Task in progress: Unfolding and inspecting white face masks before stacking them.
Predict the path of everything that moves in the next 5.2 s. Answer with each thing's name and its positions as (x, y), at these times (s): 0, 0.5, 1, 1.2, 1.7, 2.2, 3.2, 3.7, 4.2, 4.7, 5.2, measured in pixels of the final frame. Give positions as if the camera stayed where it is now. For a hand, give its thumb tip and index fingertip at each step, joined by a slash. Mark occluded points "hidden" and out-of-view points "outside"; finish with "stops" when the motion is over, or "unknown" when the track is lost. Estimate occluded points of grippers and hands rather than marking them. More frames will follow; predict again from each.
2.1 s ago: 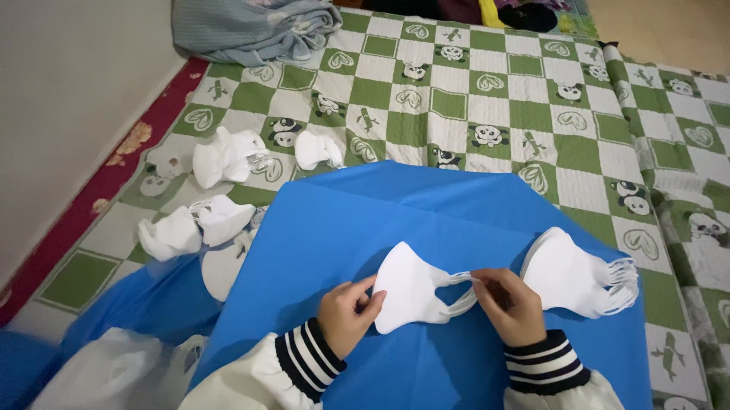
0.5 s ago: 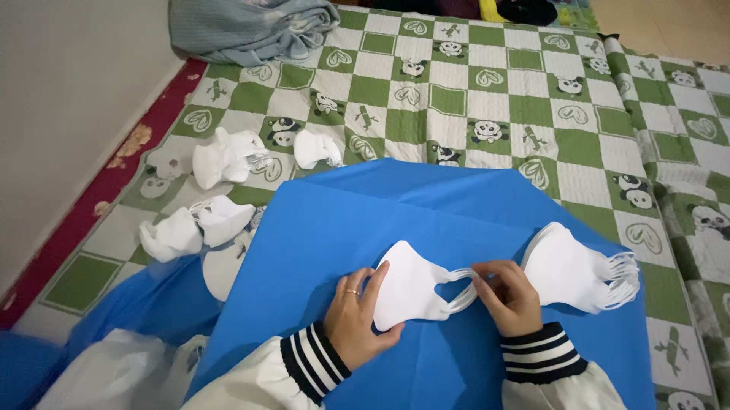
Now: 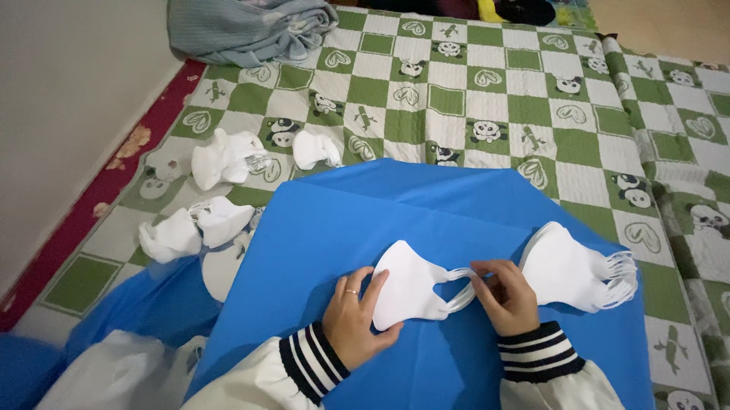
white face mask: (565, 268) (558, 260) (557, 264) (556, 264) (567, 272) (570, 274) (433, 349) (414, 299) (409, 287) stops
left hand: (400, 323)/(385, 272) (401, 321)/(385, 273) (401, 321)/(385, 273) (401, 321)/(385, 273) (400, 318)/(385, 272) (402, 323)/(385, 272) (399, 358)/(405, 325) (380, 300)/(381, 300) (379, 290)/(379, 274) (383, 294)/(379, 264) (383, 293)/(378, 267)
right hand: (472, 280)/(471, 266) (544, 257)/(543, 249) (570, 263)/(582, 243) (571, 268)/(586, 245) (582, 267)/(598, 260) (597, 262)/(610, 264) (447, 347)/(445, 324) (473, 307)/(468, 273) (482, 281)/(480, 267) (479, 279)/(477, 270) (477, 279)/(474, 267)

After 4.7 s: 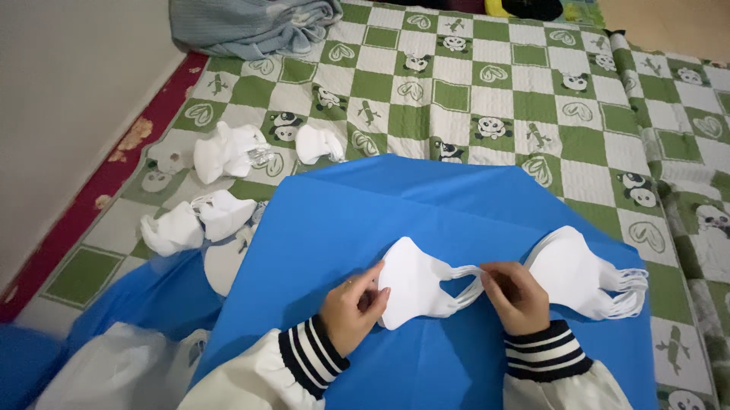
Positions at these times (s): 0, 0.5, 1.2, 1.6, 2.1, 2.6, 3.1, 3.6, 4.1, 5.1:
white face mask: (571, 271) (571, 271) (571, 271) (571, 271) (571, 271) (571, 271) (559, 267) (559, 268) (568, 271) (482, 316)
left hand: (386, 291)/(382, 261) (386, 290)/(382, 264) (404, 320)/(388, 263) (404, 322)/(387, 266) (403, 322)/(390, 271) (403, 321)/(389, 271) (403, 320)/(389, 271) (405, 320)/(390, 271) (403, 319)/(390, 271) (393, 318)/(395, 292)
right hand: (484, 277)/(481, 268) (481, 277)/(479, 265) (480, 278)/(479, 265) (479, 277)/(478, 265) (479, 277)/(478, 265) (490, 273)/(491, 257) (577, 256)/(576, 246) (568, 264)/(588, 258) (591, 262)/(603, 259) (511, 293)/(513, 293)

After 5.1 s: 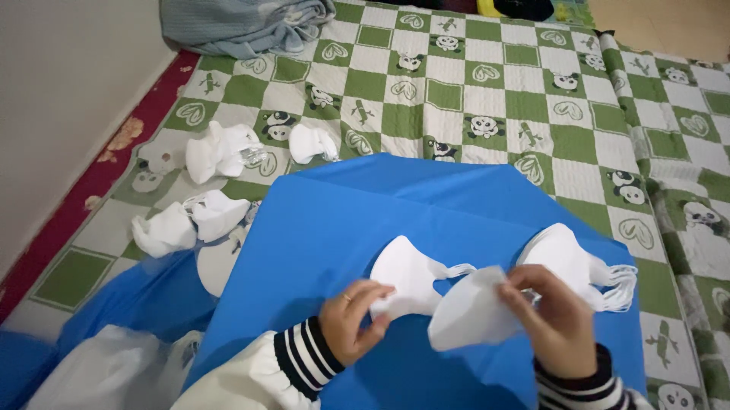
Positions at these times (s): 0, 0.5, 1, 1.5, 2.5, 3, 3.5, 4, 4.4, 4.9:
white face mask: (476, 312) (422, 320) (404, 278) stops
left hand: (387, 315)/(389, 290) (393, 324)/(371, 334) (379, 288)/(371, 300) (381, 291)/(369, 256) (408, 320)/(369, 249) (401, 316)/(375, 251) (404, 317)/(380, 259) (403, 319)/(381, 261) (401, 318)/(382, 265) (401, 318)/(383, 268)
right hand: (504, 289)/(506, 289) (457, 309)/(452, 294) (478, 275)/(475, 261) (480, 273)/(478, 263) (475, 273)/(477, 259) stops

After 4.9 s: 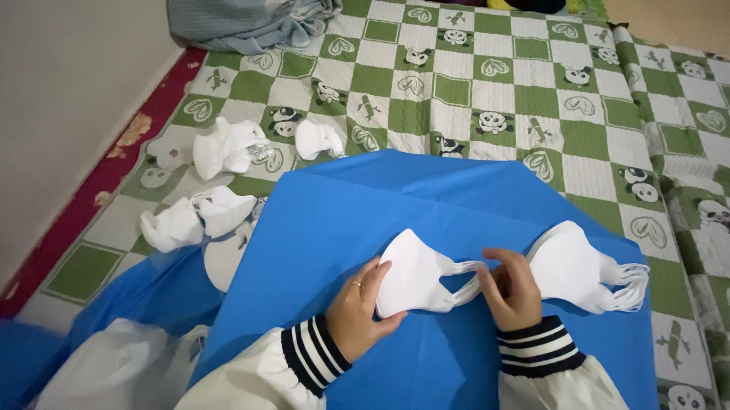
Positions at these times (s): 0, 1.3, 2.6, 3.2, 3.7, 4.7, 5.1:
white face mask: (571, 265) (571, 264) (451, 344) (418, 329) (408, 292) (412, 278) (411, 275)
left hand: (406, 315)/(388, 264) (404, 314)/(389, 268) (394, 326)/(402, 306) (397, 315)/(393, 311) (379, 289)/(375, 268) (375, 278)/(381, 271) (383, 283)/(381, 268)
right hand: (481, 269)/(484, 253) (581, 261)/(613, 230) (476, 317)/(469, 305) (452, 310)/(447, 294) (478, 284)/(479, 266) (486, 273)/(486, 264) (483, 276)/(482, 262)

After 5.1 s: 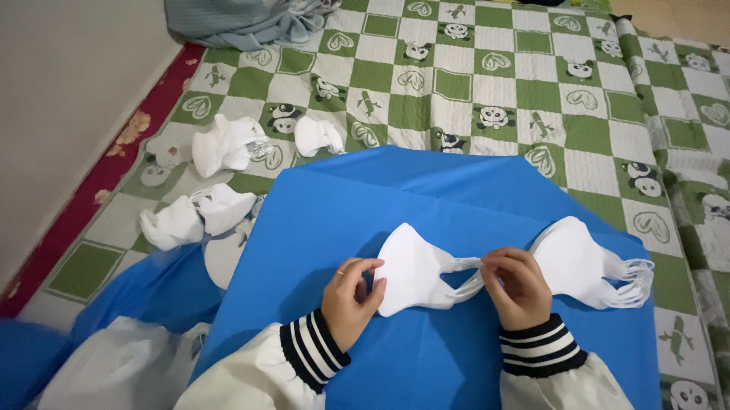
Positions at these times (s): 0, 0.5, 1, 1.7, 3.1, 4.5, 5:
white face mask: (574, 261) (574, 261) (574, 261) (574, 261) (569, 259) (577, 261) (607, 251)
left hand: (383, 280)/(382, 264) (391, 286)/(383, 262) (404, 309)/(385, 259) stops
right hand: (484, 271)/(483, 258) (484, 270)/(483, 260) (482, 269)/(481, 256) (480, 269)/(477, 250) (604, 246)/(597, 240) (609, 242)/(613, 248) (654, 244)/(668, 250)

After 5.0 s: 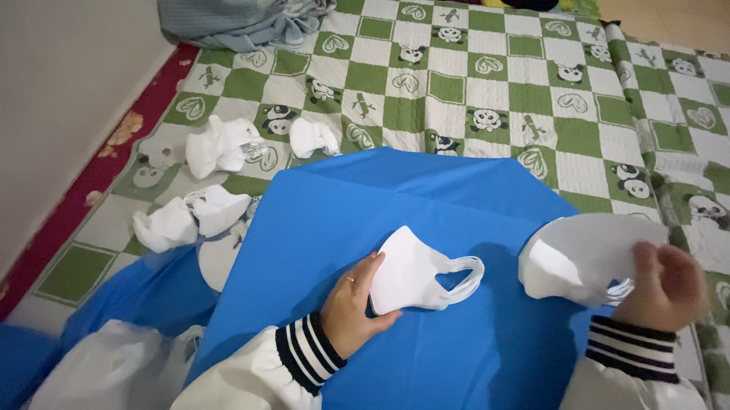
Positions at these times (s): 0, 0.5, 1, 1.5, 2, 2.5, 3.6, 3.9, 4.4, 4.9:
white face mask: (599, 251) (480, 310) (425, 332) (403, 277) (407, 270) stops
left hand: (399, 312)/(382, 255) (378, 290)/(379, 269) (403, 332)/(394, 326) (377, 286)/(373, 268) (377, 279)/(374, 257) (379, 280)/(379, 263) (400, 310)/(377, 256) stops
right hand: (644, 244)/(658, 250) (506, 283)/(513, 279) (440, 314)/(443, 306) (470, 286)/(472, 255) (484, 273)/(482, 260) (479, 272)/(479, 262) (477, 273)/(475, 265) (480, 272)/(475, 265) (468, 279)/(456, 276) (467, 279)/(458, 285)

